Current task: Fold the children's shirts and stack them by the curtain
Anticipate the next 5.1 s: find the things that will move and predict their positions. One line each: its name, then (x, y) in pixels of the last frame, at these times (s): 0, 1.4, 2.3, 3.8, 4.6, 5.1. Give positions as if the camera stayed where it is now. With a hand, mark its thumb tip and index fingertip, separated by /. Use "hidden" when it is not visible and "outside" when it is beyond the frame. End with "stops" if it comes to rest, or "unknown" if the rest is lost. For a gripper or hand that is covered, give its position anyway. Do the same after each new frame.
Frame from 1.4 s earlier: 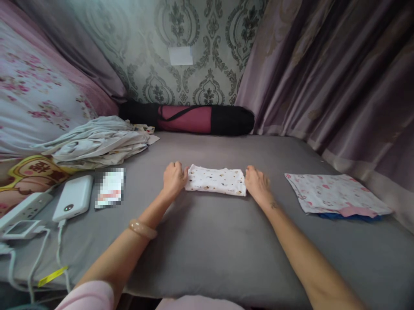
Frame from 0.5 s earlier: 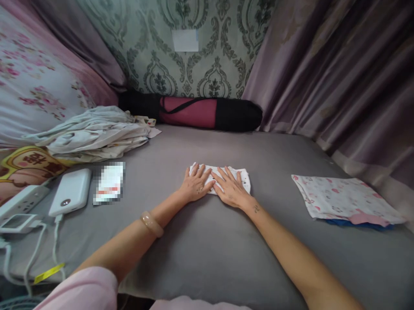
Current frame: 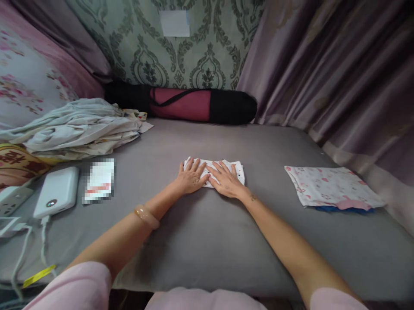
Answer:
left hand: (209, 175)/(205, 163) (200, 173)/(194, 163) (193, 171)/(193, 162) (182, 161)/(185, 157) (210, 171)/(207, 161) (202, 169)/(198, 160)
right hand: (210, 178)/(207, 166) (227, 172)/(232, 162) (211, 174)/(210, 165) (190, 168)/(191, 157) (217, 174)/(218, 162) (228, 171)/(233, 163)

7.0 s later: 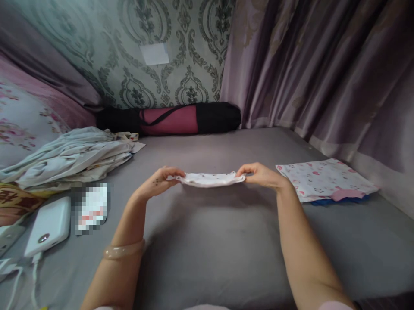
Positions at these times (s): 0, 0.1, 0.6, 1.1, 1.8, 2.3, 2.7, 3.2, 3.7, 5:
small white shirt with colored dots: (210, 179) (209, 184) (210, 189) stops
left hand: (183, 179)/(187, 176) (182, 188)/(189, 186) (187, 180)/(194, 178) (206, 187)/(203, 175) (207, 186)/(203, 175) (206, 187)/(205, 176) (204, 185)/(199, 173) (201, 182)/(195, 171) (199, 183)/(191, 175) (201, 188)/(196, 175)
right hand: (240, 178)/(237, 177) (243, 186)/(235, 186) (232, 177)/(225, 176) (208, 190)/(205, 175) (209, 189)/(205, 175) (210, 188)/(208, 175) (214, 185)/(214, 172) (218, 181)/(219, 169) (222, 180)/(225, 171) (214, 185)/(215, 172)

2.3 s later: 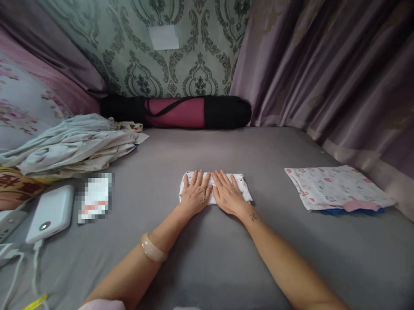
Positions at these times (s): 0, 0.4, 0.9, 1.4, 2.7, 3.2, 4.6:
small white shirt with colored dots: (213, 187) (213, 187) (213, 187) (213, 187) (213, 187) (213, 187) (244, 187)
left hand: (211, 187)/(209, 174) (209, 184)/(204, 170) (206, 181)/(200, 169) (203, 181)/(195, 172) (205, 186)/(201, 172) (202, 188)/(197, 174) (238, 172)/(229, 168)
right hand: (215, 188)/(213, 174) (219, 184)/(220, 171) (223, 181)/(225, 168) (228, 180)/(231, 170) (219, 184)/(221, 171) (224, 186)/(226, 174) (276, 185)/(276, 190)

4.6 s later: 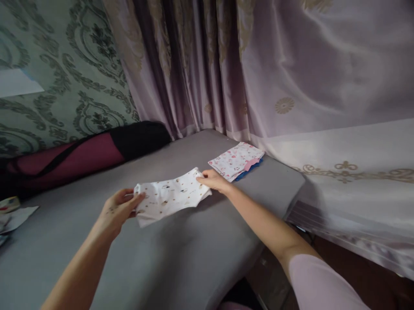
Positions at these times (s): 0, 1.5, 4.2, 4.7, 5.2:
small white shirt with colored dots: (171, 196) (240, 157) hidden hidden hidden
left hand: (154, 189)/(149, 188) (233, 165)/(229, 161) outside/(12, 237) unknown
right hand: (197, 180)/(200, 183) (252, 145)/(253, 143) (128, 236)/(130, 219) (126, 244)/(127, 226) (125, 243)/(126, 227)

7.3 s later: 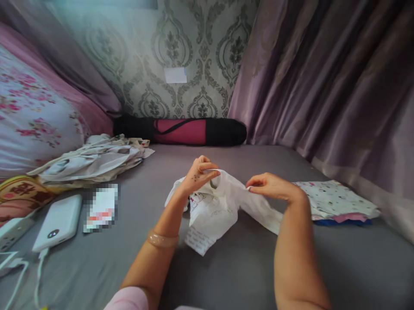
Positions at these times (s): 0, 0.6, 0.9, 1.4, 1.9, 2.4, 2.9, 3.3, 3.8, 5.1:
white long-sleeved shirt with bear print: (217, 207) (216, 202) (214, 200) (212, 198) (213, 197) (213, 196) (216, 186) (218, 181) (223, 193) (212, 162)
left hand: (220, 172)/(220, 172) (219, 165)/(218, 176) (199, 157)/(208, 168) (202, 178)/(201, 167) (203, 170)/(201, 170) (194, 160)/(192, 161) (180, 139)/(184, 137) (178, 147)/(177, 149) (179, 151)/(181, 150) (196, 127)/(194, 130)
right hand: (247, 190)/(245, 190) (226, 175)/(223, 173) (235, 170)/(237, 179) (237, 167)/(238, 174) (238, 167)/(238, 173) (239, 167)/(237, 171) (254, 142)/(247, 141) (255, 145)/(251, 139) (256, 164)/(248, 159) (248, 132)/(246, 132)

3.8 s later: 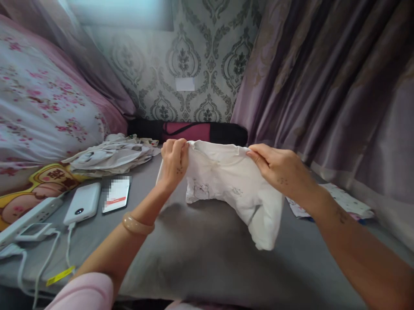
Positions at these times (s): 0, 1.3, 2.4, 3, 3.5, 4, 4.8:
white long-sleeved shirt with bear print: (221, 177) (213, 156) (219, 154) (217, 160) (221, 165) (216, 222) (214, 202)
left hand: (187, 146)/(189, 145) (202, 127)/(201, 129) (198, 129)/(198, 132) (200, 125)/(200, 127) (189, 135)/(192, 126) (197, 169)/(196, 170) (199, 164)/(199, 166)
right hand: (248, 154)/(243, 153) (245, 132)/(244, 133) (248, 146)/(242, 151) (247, 130)/(244, 134) (266, 143)/(264, 137) (238, 171)/(240, 176) (228, 169)/(229, 170)

